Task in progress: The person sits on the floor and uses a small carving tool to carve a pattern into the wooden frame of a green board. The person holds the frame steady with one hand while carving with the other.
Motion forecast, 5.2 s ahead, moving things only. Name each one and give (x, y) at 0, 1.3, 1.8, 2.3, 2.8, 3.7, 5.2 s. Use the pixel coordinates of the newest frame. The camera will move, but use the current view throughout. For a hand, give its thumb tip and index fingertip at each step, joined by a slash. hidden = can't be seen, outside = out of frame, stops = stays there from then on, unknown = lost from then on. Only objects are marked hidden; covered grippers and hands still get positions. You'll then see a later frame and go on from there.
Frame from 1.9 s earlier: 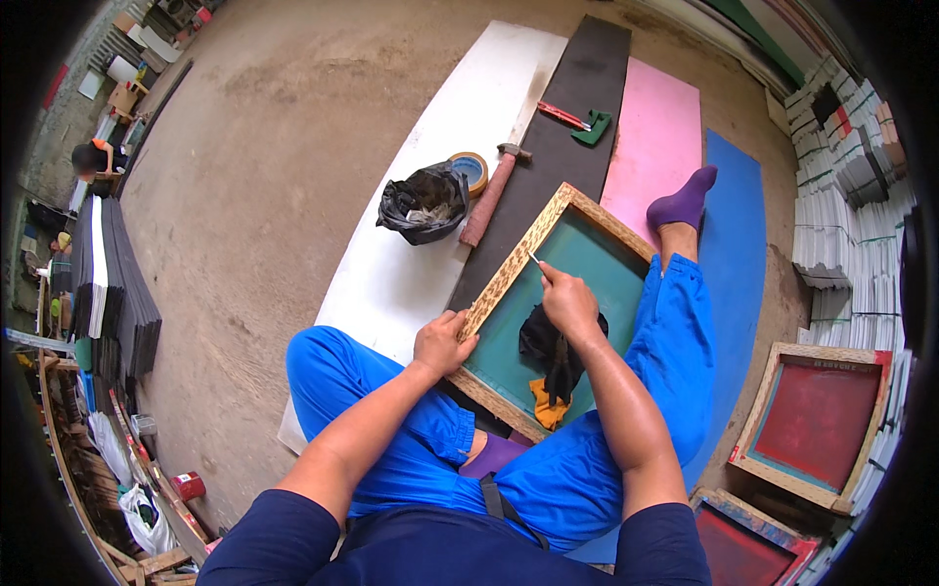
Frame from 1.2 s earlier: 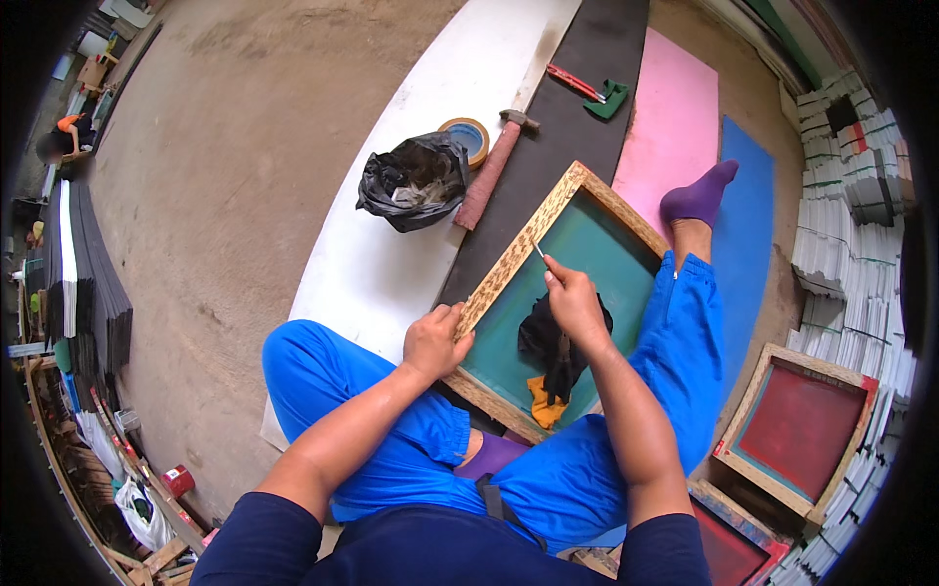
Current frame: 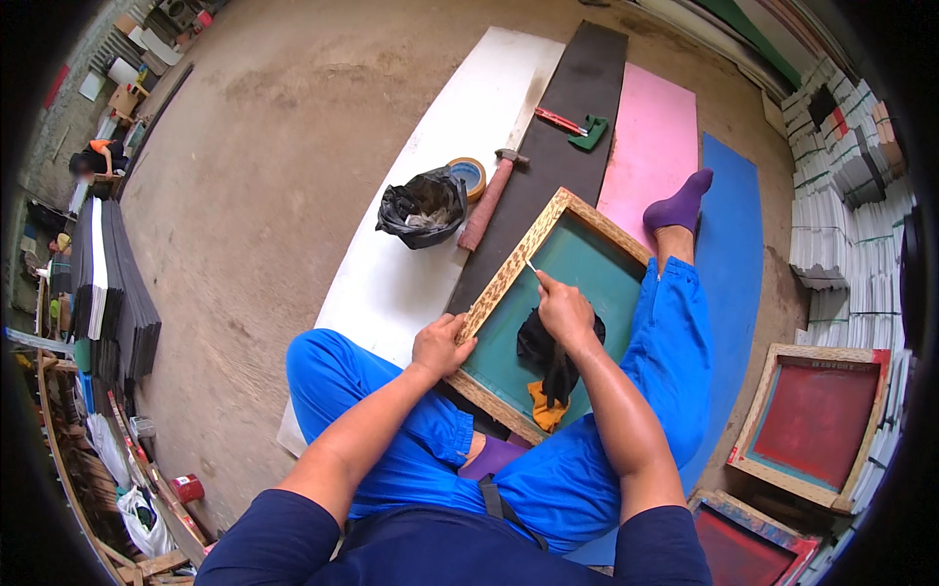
small metal carving tool: (533, 270) (532, 272) (540, 252) stops
right hand: (542, 288)/(540, 275) (540, 284)/(537, 275) (548, 267)/(546, 252) (546, 273)/(545, 259) (543, 269)/(540, 251) (541, 266)/(540, 253) (545, 275)/(541, 259)

